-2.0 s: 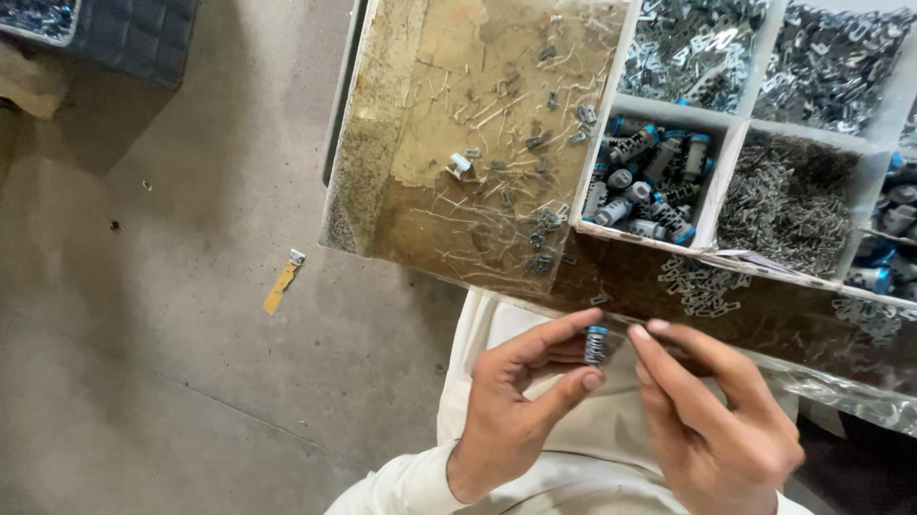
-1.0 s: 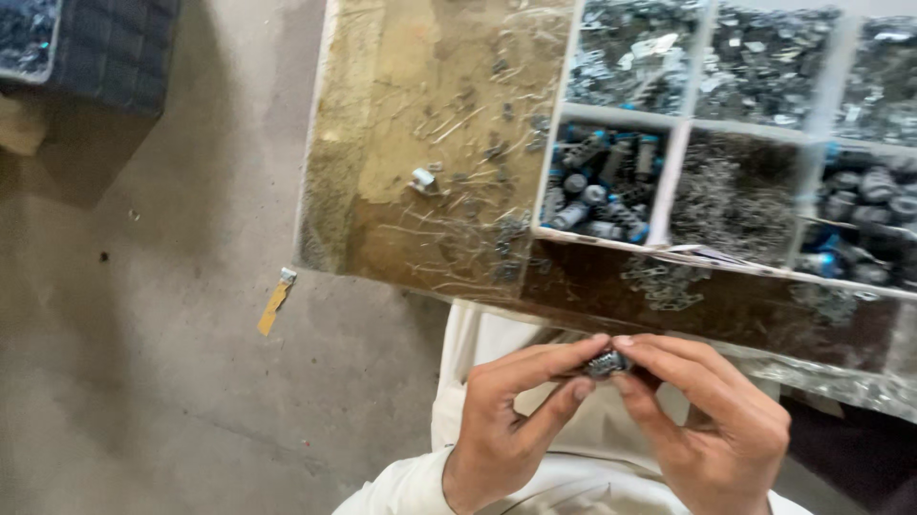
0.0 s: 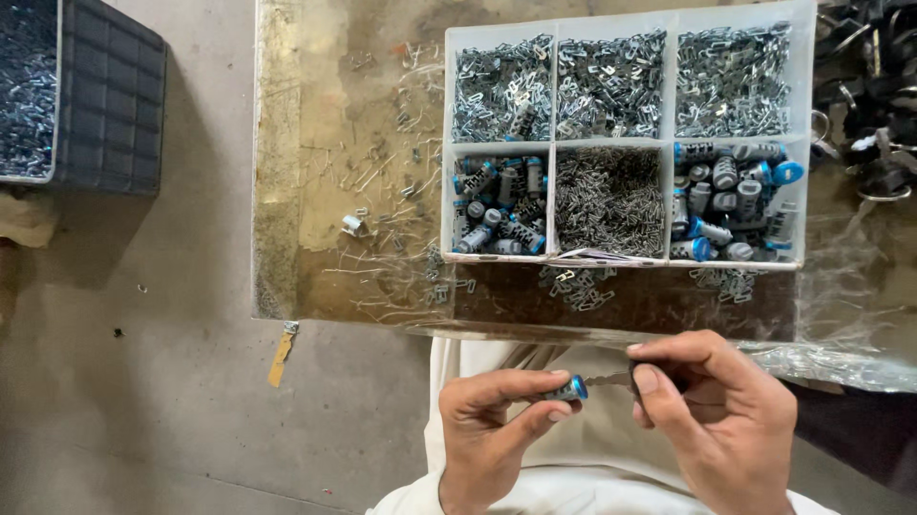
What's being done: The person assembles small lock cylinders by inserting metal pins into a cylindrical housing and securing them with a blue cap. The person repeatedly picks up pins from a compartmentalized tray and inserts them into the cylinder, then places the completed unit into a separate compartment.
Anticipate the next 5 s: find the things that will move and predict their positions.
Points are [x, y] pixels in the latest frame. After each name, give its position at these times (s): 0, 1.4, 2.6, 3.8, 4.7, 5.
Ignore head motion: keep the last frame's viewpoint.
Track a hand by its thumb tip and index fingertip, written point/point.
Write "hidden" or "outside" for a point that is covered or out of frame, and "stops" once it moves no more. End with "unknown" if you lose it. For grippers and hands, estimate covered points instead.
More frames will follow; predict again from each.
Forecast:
grey lock cylinder with blue cap: hidden hidden [566, 370] [585, 293] [637, 186] [639, 187]
left hand: [566, 411]/[560, 377] [487, 228]/[483, 208] [511, 388]/[452, 276] [584, 328]/[576, 252] [630, 216]/[646, 154] [629, 224]/[647, 156]
right hand: [646, 375]/[641, 355] [615, 304]/[611, 262] [579, 370]/[575, 343] [635, 298]/[657, 249] [659, 235]/[665, 201] [661, 232]/[676, 198]

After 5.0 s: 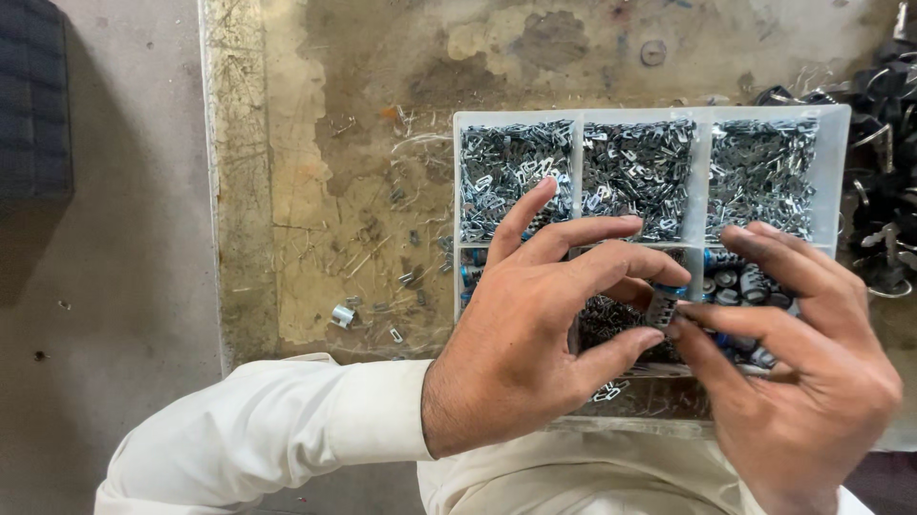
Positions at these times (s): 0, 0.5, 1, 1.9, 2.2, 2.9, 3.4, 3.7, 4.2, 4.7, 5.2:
grey lock cylinder with blue cap: [663, 306] [654, 306] [659, 315] [663, 311] [662, 313] [655, 313] [655, 330] [655, 332] [656, 313] [659, 310] [660, 318]
left hand: [650, 344]/[674, 275] [638, 341]/[671, 276] [645, 351]/[678, 285] [645, 351]/[679, 281] [646, 353]/[681, 275] [637, 351]/[680, 288] [640, 361]/[687, 306] [641, 361]/[692, 307] [643, 353]/[674, 281] [653, 353]/[678, 273] [643, 361]/[674, 290]
right hand: [676, 326]/[697, 297] [674, 327]/[692, 300] [668, 327]/[683, 297] [675, 332]/[695, 308] [704, 327]/[712, 308] [684, 336]/[700, 331] [684, 336]/[701, 342] [677, 336]/[700, 334] [665, 337]/[684, 308] [670, 333]/[694, 304] [683, 333]/[697, 322]

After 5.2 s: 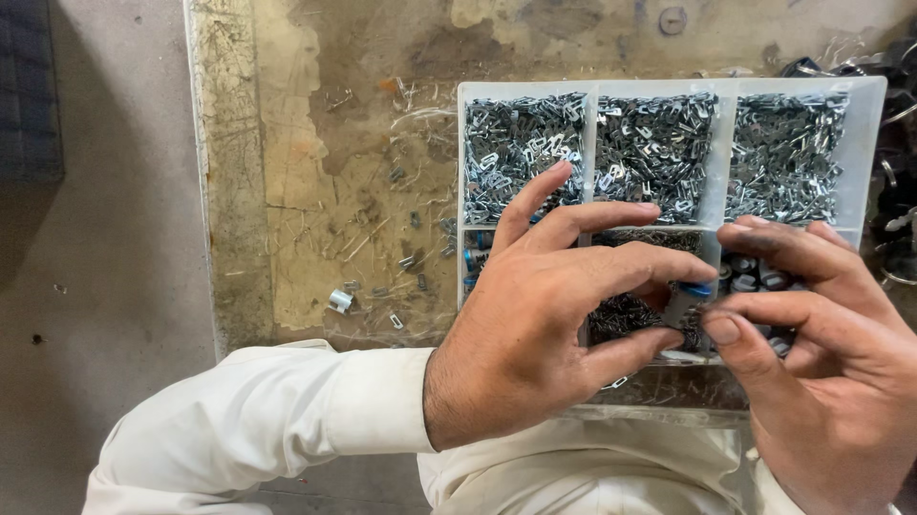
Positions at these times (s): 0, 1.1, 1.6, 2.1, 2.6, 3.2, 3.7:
grey lock cylinder with blue cap: [686, 303] [689, 278] [650, 497] [630, 476] [644, 485] [626, 450] [618, 433]
black-headed keys on a ring: hidden hidden outside outside [824, 289] [826, 301] [826, 301]
left hand: [666, 349]/[704, 273] [667, 311]/[706, 242] outside/[657, 465] [635, 505]/[627, 446] outside/[642, 454] [634, 483]/[625, 416] [629, 469]/[614, 402]
right hand: [707, 318]/[721, 307] [716, 286]/[727, 284] [916, 265]/outside outside [802, 295]/[837, 266] [832, 381]/[841, 359] [711, 376]/[728, 348]

